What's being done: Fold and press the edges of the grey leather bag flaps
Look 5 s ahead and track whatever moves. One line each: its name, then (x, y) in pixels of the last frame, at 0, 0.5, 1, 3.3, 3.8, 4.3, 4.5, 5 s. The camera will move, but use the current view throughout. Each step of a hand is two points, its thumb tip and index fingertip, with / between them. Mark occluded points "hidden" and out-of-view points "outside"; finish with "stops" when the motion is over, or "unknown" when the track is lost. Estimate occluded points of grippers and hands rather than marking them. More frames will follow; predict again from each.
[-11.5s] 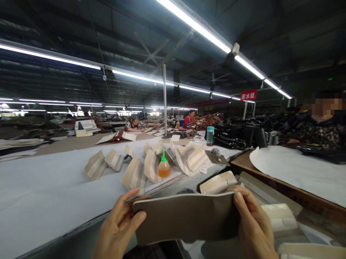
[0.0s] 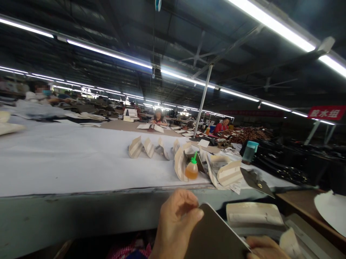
grey leather flap: (215, 239) (219, 249) outside hidden (228, 232) outside outside outside
beige creased lining panel: hidden hidden hidden hidden (220, 197) (261, 226) (267, 227) (281, 235)
left hand: (201, 211)/(196, 204) (206, 217)/(206, 225) (206, 231)/(211, 238) unknown

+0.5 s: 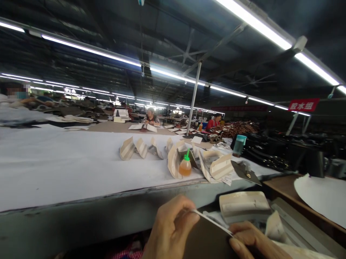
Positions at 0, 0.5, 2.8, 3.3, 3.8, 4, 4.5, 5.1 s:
grey leather flap: (208, 241) (211, 251) hidden (218, 224) (238, 252) (243, 255) (245, 256) (251, 256)
beige creased lining panel: hidden hidden hidden (211, 191) (246, 214) (252, 214) (263, 220) (254, 216)
left hand: (195, 212)/(196, 220) (197, 226)/(201, 232) unknown

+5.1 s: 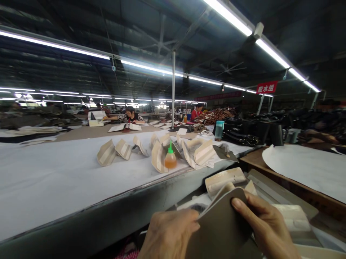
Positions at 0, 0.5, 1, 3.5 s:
grey leather flap: (221, 229) (222, 230) (220, 230) (218, 243)
beige creased lining panel: (223, 191) (222, 195) (217, 197) hidden
left hand: (193, 219)/(198, 226) (197, 218)/(199, 234) (201, 216)/(201, 231) (202, 224)/(199, 243)
right hand: (231, 197)/(227, 203) (226, 203)/(231, 220) (222, 214)/(227, 228) (234, 232)/(226, 213)

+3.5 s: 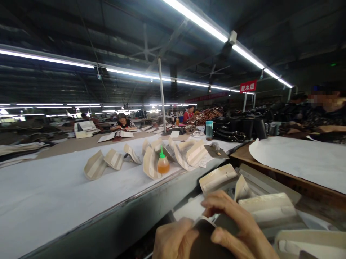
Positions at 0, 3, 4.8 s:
beige creased lining panel: (151, 163) (151, 163) (139, 167)
left hand: (190, 226)/(189, 247) (146, 201)/(145, 189) (126, 170)/(124, 171)
right hand: (215, 229)/(209, 211) outside/(337, 165) unknown

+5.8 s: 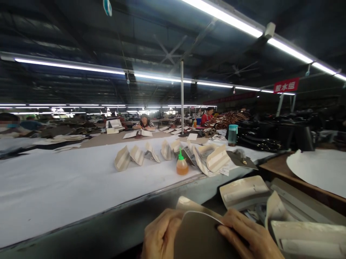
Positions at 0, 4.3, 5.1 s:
grey leather flap: (199, 239) (200, 242) (201, 246)
left hand: (175, 215)/(187, 220) (184, 204)/(186, 218) (186, 214)/(186, 221)
right hand: (220, 227)/(217, 236) (224, 229)/(229, 245) (224, 230)/(231, 245)

